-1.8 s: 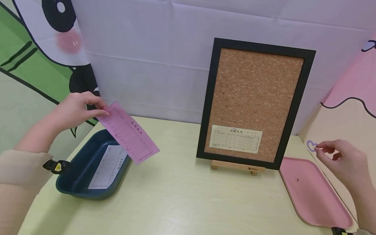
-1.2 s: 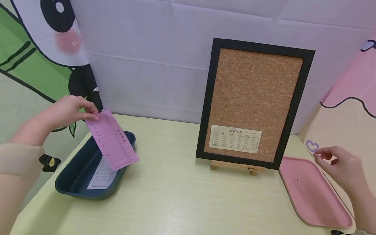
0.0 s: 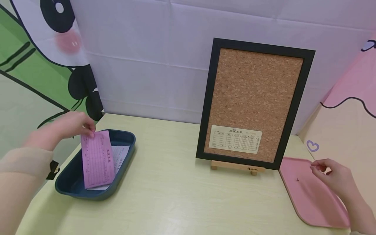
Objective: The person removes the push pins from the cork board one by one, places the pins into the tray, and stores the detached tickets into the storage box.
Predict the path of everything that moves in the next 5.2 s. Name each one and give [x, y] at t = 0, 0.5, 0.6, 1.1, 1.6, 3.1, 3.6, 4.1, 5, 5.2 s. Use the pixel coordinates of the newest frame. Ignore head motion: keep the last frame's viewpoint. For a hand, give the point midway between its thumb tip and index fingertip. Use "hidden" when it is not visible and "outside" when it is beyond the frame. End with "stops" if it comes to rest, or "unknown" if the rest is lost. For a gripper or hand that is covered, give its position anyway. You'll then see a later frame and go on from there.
pink paper ticket: [98, 159] [107, 161] [108, 161] [110, 166] [109, 169] stops
small metal push pin: [310, 166] [307, 172] [306, 174] [302, 181] [302, 183] stops
left hand: [91, 135] [96, 142] [98, 143] [105, 147] [108, 148] [116, 137] [117, 133] [120, 128] [137, 125] [142, 125]
right hand: [307, 167] [302, 172] [301, 173] [297, 180] [297, 183] [298, 173] [299, 167] [300, 160] [295, 148] [291, 147]

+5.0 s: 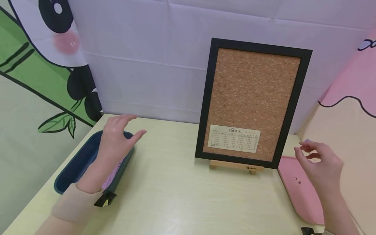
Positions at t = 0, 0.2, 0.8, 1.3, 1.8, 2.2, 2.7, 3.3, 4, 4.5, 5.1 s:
left hand: [136, 125] [141, 125] [164, 131] [180, 135] [192, 138] [199, 137] [205, 132] [208, 130] [213, 130] [211, 134] [209, 135]
right hand: [293, 147] [289, 145] [269, 141] [249, 143] [239, 140] [234, 136] [229, 131] stops

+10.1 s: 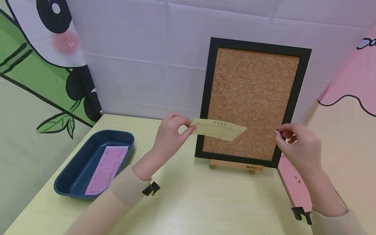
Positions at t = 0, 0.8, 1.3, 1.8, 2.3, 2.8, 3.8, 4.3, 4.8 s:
yellow paper ticket: [217, 129] [192, 135] [172, 128] [154, 132] [135, 132] [118, 134] [95, 149] [98, 160] [105, 164]
small metal push pin: [276, 131] [296, 135] [303, 140] [307, 145] [307, 151] [308, 155] [306, 162] [304, 168] [300, 175]
left hand: [189, 128] [165, 125] [146, 118] [132, 117] [117, 115] [104, 115] [88, 127] [95, 139] [100, 145]
right hand: [272, 132] [293, 137] [300, 142] [304, 147] [304, 153] [305, 157] [302, 163] [299, 168] [294, 175]

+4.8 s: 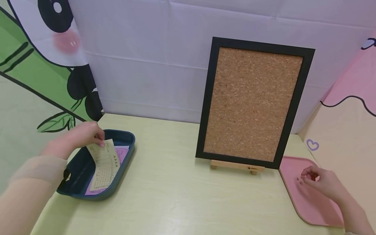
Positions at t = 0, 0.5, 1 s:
left hand: [101, 145] [104, 148] [109, 149]

